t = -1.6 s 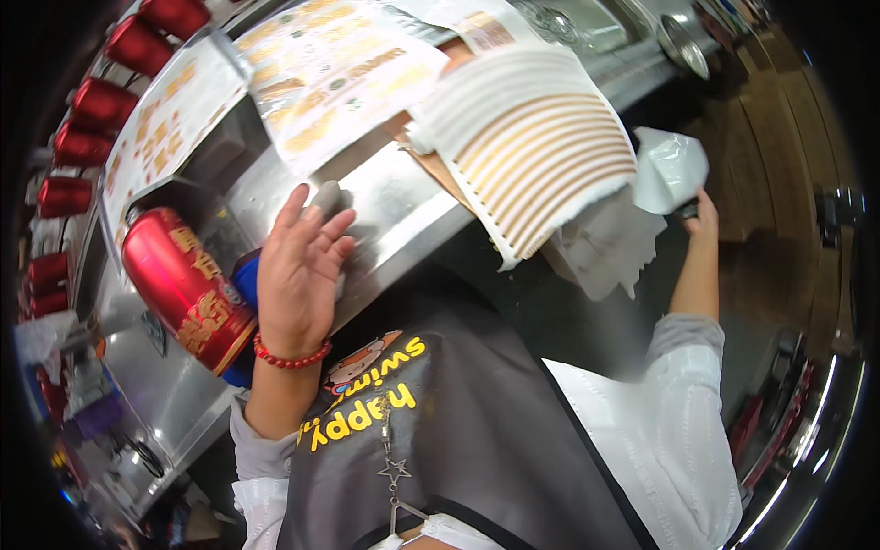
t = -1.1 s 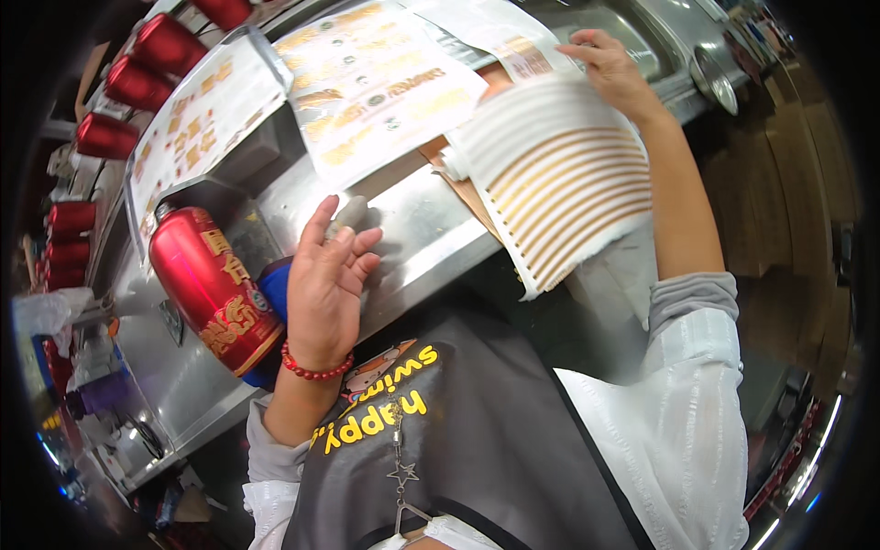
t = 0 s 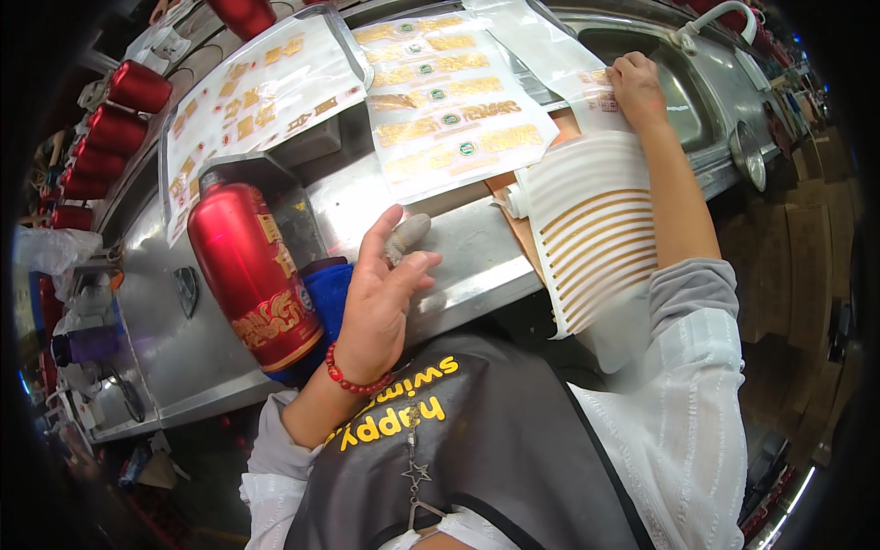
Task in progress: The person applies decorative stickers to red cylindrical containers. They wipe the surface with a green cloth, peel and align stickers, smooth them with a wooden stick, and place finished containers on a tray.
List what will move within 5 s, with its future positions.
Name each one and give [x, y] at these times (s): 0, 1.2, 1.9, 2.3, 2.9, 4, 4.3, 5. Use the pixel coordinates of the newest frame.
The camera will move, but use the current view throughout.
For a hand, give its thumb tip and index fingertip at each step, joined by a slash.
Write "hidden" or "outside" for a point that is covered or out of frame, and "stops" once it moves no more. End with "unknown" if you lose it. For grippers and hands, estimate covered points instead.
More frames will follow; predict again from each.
small square gold sticker: [602, 100] [602, 100] [468, 87] [332, 103] [228, 275] [257, 251] [254, 252] [250, 253]
left hand: [417, 258]/[402, 213] [331, 429]/[322, 353] [323, 350]/[228, 299] [328, 333]/[218, 285] [255, 320]/[210, 250] [242, 254]/[229, 206] [235, 252]/[231, 206] [254, 255]/[224, 209]
right hand: [611, 68]/[619, 69] [614, 80]/[624, 88] [559, 42]/[565, 40] [366, 73]/[390, 73] [233, 230]/[238, 220] [278, 273]/[259, 226] stops

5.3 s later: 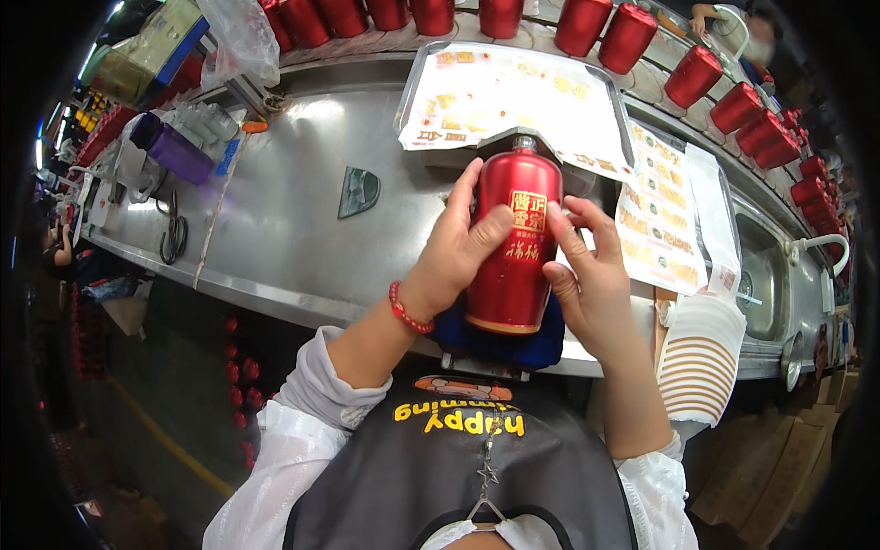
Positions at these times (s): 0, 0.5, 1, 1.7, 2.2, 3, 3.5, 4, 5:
red bottle with gold decorations: [513, 241] [512, 239] [514, 242] [516, 251] [496, 239] [485, 230] [463, 259] [251, 390] [258, 341]
red bottle with embossed panel: hidden hidden hidden hidden hidden outside [567, 26] hidden hidden
small square gold sticker: [527, 224] [523, 220] [526, 219] [517, 213] [510, 209] [485, 242] [473, 256] [241, 389] hidden
dark green scraper: hidden [575, 211] [593, 232] [582, 216] [552, 197] hidden hidden hidden hidden
left hand: [502, 207]/[484, 168] [509, 213]/[485, 165] [504, 310]/[527, 231] [518, 211]/[521, 145] [471, 275]/[462, 199] [444, 156]/[466, 149] [474, 168]/[476, 178] [165, 424]/[171, 410] [255, 338]/[253, 343]
right hand: [540, 262]/[547, 208] [562, 220]/[561, 189] [578, 237]/[587, 220] [569, 205]/[565, 193] [549, 189]/[548, 180] [476, 186]/[466, 171] [550, 3]/outside [497, 26]/[500, 12] [559, 224]/[577, 209]

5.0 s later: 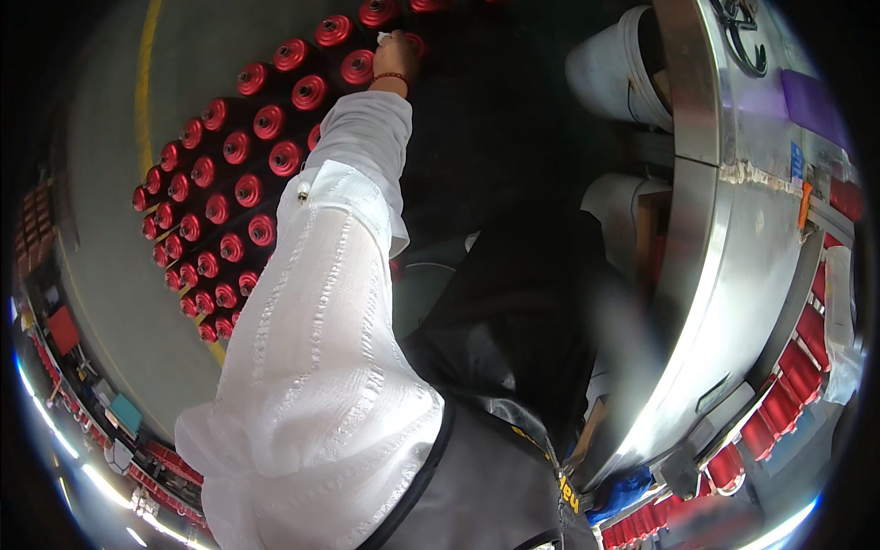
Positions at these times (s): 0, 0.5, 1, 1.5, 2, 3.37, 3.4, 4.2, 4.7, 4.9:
red bottle with embossed panel: hidden hidden [623, 544] [638, 485] [650, 520] [650, 528] [650, 529] [645, 511] stops
gold sticker with two large characters: hidden hidden hidden hidden [713, 433] [661, 529] [657, 534] [650, 510] stops
left hand: [412, 43]/[400, 38] [399, 41]/[389, 34] [608, 542]/[610, 519] [671, 514]/[661, 500] [666, 520]/[683, 475] [595, 502]/[665, 500] [596, 503]/[666, 506] [644, 523]/[682, 479] [645, 520]/[684, 477] [656, 525]/[685, 477]
right hand: [640, 470]/[643, 462] [638, 474]/[642, 464] outside [670, 507]/[672, 483] [714, 441]/[720, 431] [672, 535]/[672, 536] [665, 541]/[665, 542] [670, 510]/[668, 509] stops

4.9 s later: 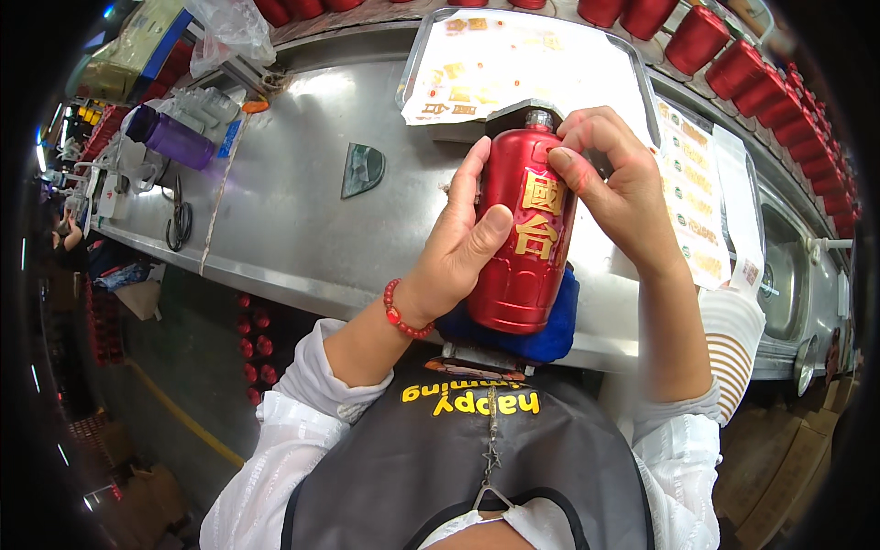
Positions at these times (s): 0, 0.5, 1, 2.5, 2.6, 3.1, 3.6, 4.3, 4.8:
left hand: [513, 213]/[491, 147] [525, 226]/[488, 147] [523, 227]/[489, 151] [528, 235]/[485, 144] [527, 234]/[485, 144] [526, 228]/[488, 143] [525, 191]/[495, 136] [529, 151]/[516, 131] [542, 211]/[564, 163]
right hand: [553, 154]/[570, 156] [551, 155]/[570, 157] [588, 147]/[584, 126] [554, 237]/[579, 167] [554, 238]/[578, 167] [543, 241]/[575, 167] unknown

